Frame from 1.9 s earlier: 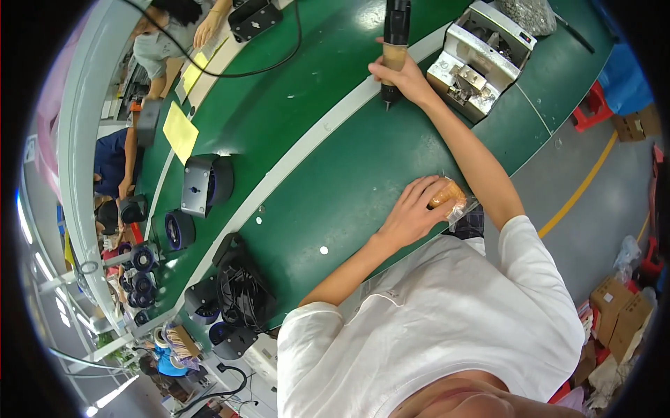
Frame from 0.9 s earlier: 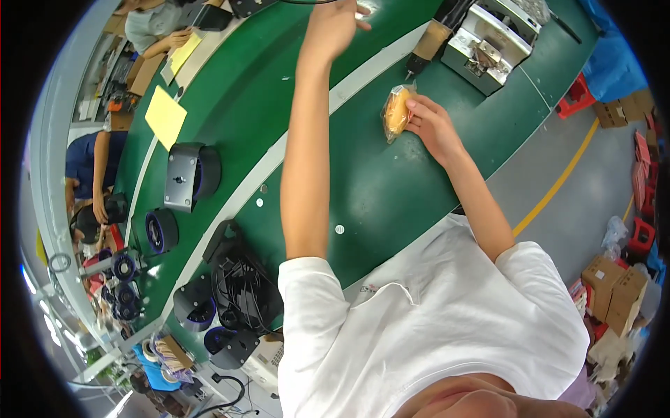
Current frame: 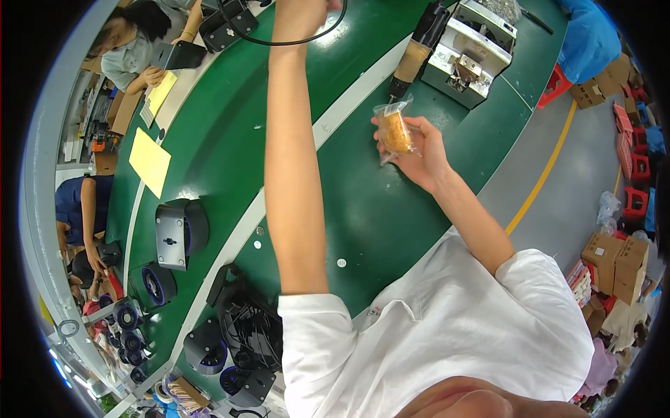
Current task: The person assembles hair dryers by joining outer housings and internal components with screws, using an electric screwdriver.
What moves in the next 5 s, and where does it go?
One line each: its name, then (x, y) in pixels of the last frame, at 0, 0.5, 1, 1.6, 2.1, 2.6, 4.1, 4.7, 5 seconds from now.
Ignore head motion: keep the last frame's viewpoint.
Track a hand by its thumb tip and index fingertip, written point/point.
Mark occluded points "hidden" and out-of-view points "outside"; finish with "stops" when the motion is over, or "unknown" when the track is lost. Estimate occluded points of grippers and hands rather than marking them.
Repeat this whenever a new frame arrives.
electric screwdriver with taped grip: (418, 52) (418, 52) (418, 52) (418, 52) (418, 52) (423, 50) (500, 46) (555, 140) (559, 145)
pastry in clear wrapper: (394, 132) (371, 112) (364, 107) hidden hidden hidden hidden (405, 60) (405, 60)
dark housing with purple ring and bracket: hidden hidden outside outside outside outside (388, 115) (379, 196) (388, 196)
left hand: outside (323, 148)/(311, 128) (330, 149)/(320, 129) (335, 158)/(327, 140) (332, 157)/(334, 144) (349, 33)/(338, 8) (379, 139)/(364, 107) (377, 209)/(368, 186) (387, 208)/(381, 183)
right hand: (408, 115)/(379, 122) (384, 96)/(367, 105) (371, 90)/(358, 103) (328, 70)/(325, 67) (371, 96)/(376, 87) (410, 67)/(451, 37) (473, 38)/(491, 21) (531, 127)/(545, 100) (533, 131)/(540, 95)

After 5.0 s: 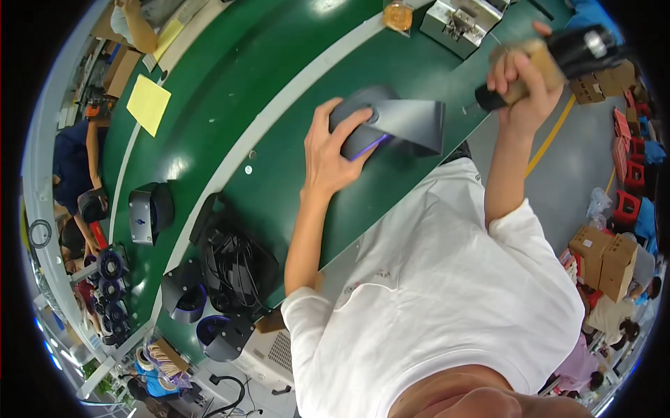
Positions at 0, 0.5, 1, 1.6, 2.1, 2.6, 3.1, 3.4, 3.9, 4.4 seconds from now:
electric screwdriver with taped grip: (544, 65) (412, 26) (393, 37) (464, 19) (460, 23) (460, 23) (468, 42) (483, 49) (461, 6) outside
dark housing with purple ring and bracket: (375, 123) (374, 115) (369, 116) (339, 86) (311, 91) (317, 88) (359, 93) (359, 94) (361, 93) (358, 87)
left hand: (373, 147)/(367, 116) (378, 132)/(373, 96) (378, 133)/(374, 97) (313, 100)/(345, 94) (304, 107)/(347, 101) (315, 111)/(352, 106) (347, 109)/(387, 117) (331, 153)/(322, 144) (371, 108)/(353, 81) (374, 101)/(358, 73)
right hand: (518, 55)/(521, 28) (377, 26)/outside (365, 60)/(361, 56) (458, 25)/(478, 13) (395, 17)/(390, 10) unknown

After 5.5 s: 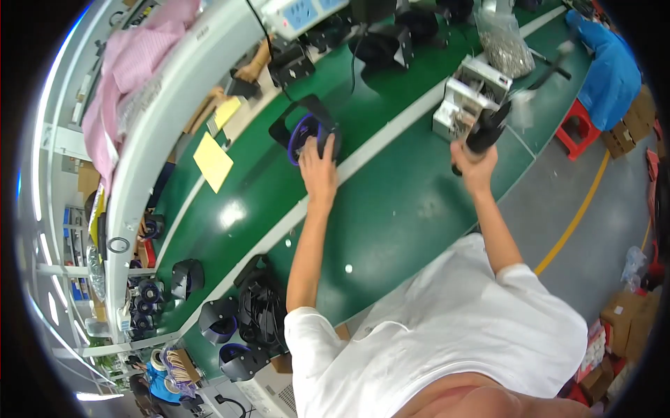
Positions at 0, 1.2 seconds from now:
electric screwdriver with taped grip: (482, 139) (503, 124)
dark housing with purple ring and bracket: (310, 134) (296, 140)
left hand: (330, 163)/(330, 138) (358, 72)/(342, 59)
right hand: (453, 144)/(467, 126) (524, 134)/(490, 104)

